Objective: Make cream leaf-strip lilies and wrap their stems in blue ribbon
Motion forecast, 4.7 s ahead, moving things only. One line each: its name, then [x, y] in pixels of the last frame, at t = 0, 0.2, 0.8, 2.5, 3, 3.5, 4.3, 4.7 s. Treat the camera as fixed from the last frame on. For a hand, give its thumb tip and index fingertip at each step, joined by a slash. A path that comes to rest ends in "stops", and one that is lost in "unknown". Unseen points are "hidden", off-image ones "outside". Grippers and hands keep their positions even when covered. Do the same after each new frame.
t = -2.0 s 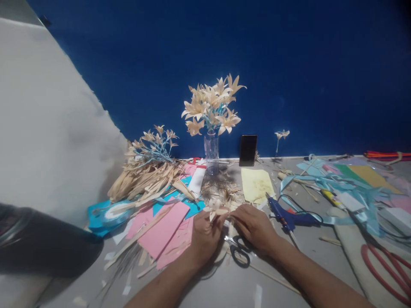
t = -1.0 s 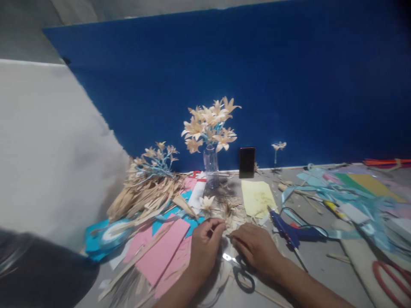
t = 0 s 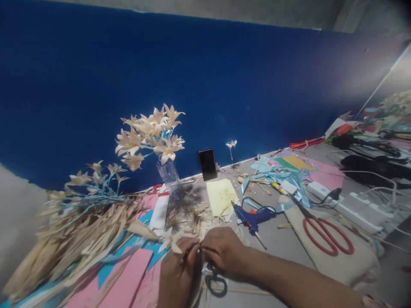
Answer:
small cream leaf-strip lily: [176, 244] [174, 235] [176, 217] [199, 227] stops
long light blue ribbon: [281, 178] [281, 178] [281, 178] [296, 176] [323, 169] [364, 135] [283, 207] [287, 225]
right hand: [202, 251]/[206, 257] [202, 251]/[205, 259] [200, 256]/[200, 260] [314, 160]/[313, 165] [360, 139]/[368, 152] outside [271, 276]/[260, 260] [312, 191]/[312, 192]

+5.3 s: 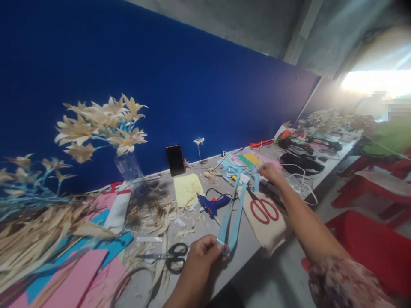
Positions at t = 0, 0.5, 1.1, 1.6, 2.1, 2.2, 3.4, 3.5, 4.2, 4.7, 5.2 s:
long light blue ribbon: [236, 207] [245, 165] [236, 211] [222, 215] [221, 212] [223, 213] [223, 210] [223, 212] stops
black-handled scissors: [169, 258] [169, 258] [169, 258] [169, 258] [169, 258] [169, 258] [206, 257] [192, 262] [173, 265] [182, 254] [177, 261]
left hand: [227, 243]/[225, 251] [219, 239]/[214, 223] [227, 247]/[223, 251] [172, 240]/[167, 247] [168, 258]/[163, 275] [160, 240]/[156, 253] [161, 228]/[157, 226] [162, 233]/[157, 225] [165, 246]/[172, 238] [147, 239]/[165, 242] [170, 244]/[180, 225]
right hand: [256, 161]/[257, 163] [285, 107]/[293, 117] [244, 180]/[247, 187] [238, 209]/[241, 216] [194, 246]/[202, 255] [179, 277]/[184, 287] [215, 283]/[216, 275] [197, 282]/[198, 278] [184, 273]/[177, 295] [196, 257]/[189, 276] [192, 263]/[185, 282]

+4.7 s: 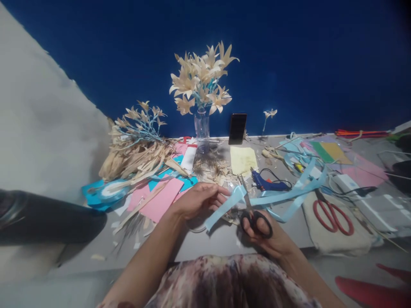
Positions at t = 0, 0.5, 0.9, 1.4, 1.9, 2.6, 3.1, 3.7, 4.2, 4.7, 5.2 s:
long light blue ribbon: [286, 196] [287, 199] [288, 193] [291, 193] [290, 193] [294, 193] [295, 188] [289, 193] stops
short light blue ribbon piece: hidden hidden hidden hidden hidden hidden hidden [215, 212] [196, 215] [195, 208] [203, 207]
black-handled scissors: [251, 214] [248, 217] [246, 217] [246, 218] [247, 219] [254, 221] [277, 210] [281, 211] [270, 223] [268, 210] [269, 212]
left hand: [222, 188]/[229, 196] [241, 201]/[244, 189] [241, 195]/[236, 196] [243, 194]/[234, 192] [242, 196]/[231, 195] [244, 205]/[231, 206] [241, 213]/[230, 213] [215, 209]/[215, 205] [201, 201]/[193, 201] [202, 201]/[195, 203] [209, 197]/[201, 198]
right hand: [262, 222]/[245, 229] [259, 225]/[242, 231] [256, 233]/[233, 225] [256, 225]/[239, 235] [255, 225]/[241, 236] [272, 221]/[257, 242] [272, 222]/[278, 213] [284, 221]/[285, 209] [274, 233]/[279, 230] [274, 223]/[279, 220] [248, 208]/[249, 208]

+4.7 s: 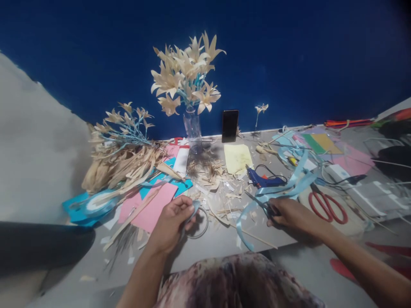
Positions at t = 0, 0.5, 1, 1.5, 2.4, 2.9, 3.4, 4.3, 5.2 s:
short light blue ribbon piece: [191, 216] [199, 214] [223, 212] [231, 213] [236, 208] [225, 192] [233, 175] [234, 181] [235, 183]
left hand: [198, 208]/[191, 209] [205, 203]/[196, 203] [219, 196]/[213, 197] [223, 193]/[221, 199] [239, 186]/[231, 191] [232, 177]/[227, 176] [244, 164]/[237, 164] [248, 166]/[245, 166] [245, 171]/[237, 172]
right hand: [272, 220]/[277, 217] [246, 210]/[247, 209] [217, 196]/[219, 200] [223, 196]/[226, 202] [277, 186]/[270, 185] [269, 178]/[261, 169] [271, 181]/[262, 173] [265, 184]/[258, 179] [275, 181]/[266, 173]

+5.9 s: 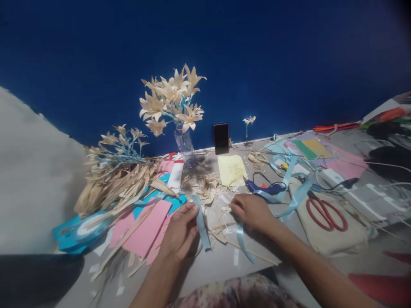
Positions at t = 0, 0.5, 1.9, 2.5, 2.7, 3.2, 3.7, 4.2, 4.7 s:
small cream leaf-strip lily: [209, 195] [207, 196] [205, 196] [202, 195] [202, 195] [199, 198] [194, 201] [190, 203] [194, 206]
short light blue ribbon piece: [201, 222] [191, 231] [201, 238] [202, 232] [203, 231] [201, 235] [202, 234] [206, 228] [212, 216]
left hand: [202, 207]/[196, 206] [197, 206]/[193, 210] [207, 211]/[207, 208] [205, 209]/[203, 200] [205, 211]/[201, 200] [200, 206]/[198, 204] [199, 206]/[195, 214] [198, 208]/[192, 213] [201, 212]/[198, 217]
right hand: [232, 205]/[234, 209] [218, 197]/[220, 201] [216, 206]/[217, 210] [212, 212]/[212, 217] [211, 211]/[211, 214] [210, 214]/[209, 217] [209, 218]/[206, 222] [201, 223]/[205, 216] [207, 213]/[206, 218]

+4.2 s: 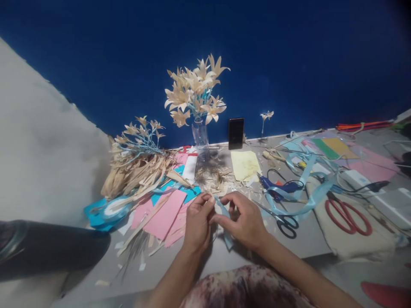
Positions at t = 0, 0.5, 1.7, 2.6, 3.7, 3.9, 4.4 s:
small cream leaf-strip lily: [208, 193] [211, 196] [212, 200] [213, 203] [216, 199] [212, 198] [213, 188]
short light blue ribbon piece: [223, 217] [229, 207] [231, 212] [232, 215] [234, 217] [235, 222] [234, 211]
left hand: [216, 197]/[210, 203] [220, 201]/[215, 207] [218, 204]/[212, 211] [224, 211]/[219, 211] [223, 206]/[215, 210] [220, 203]/[214, 206] [221, 195]/[214, 197]
right hand: [218, 213]/[222, 206] [224, 204]/[223, 209] [224, 209]/[223, 213] [228, 209]/[226, 214] [231, 215]/[225, 215] [238, 225]/[234, 221] [283, 189]/[274, 185]

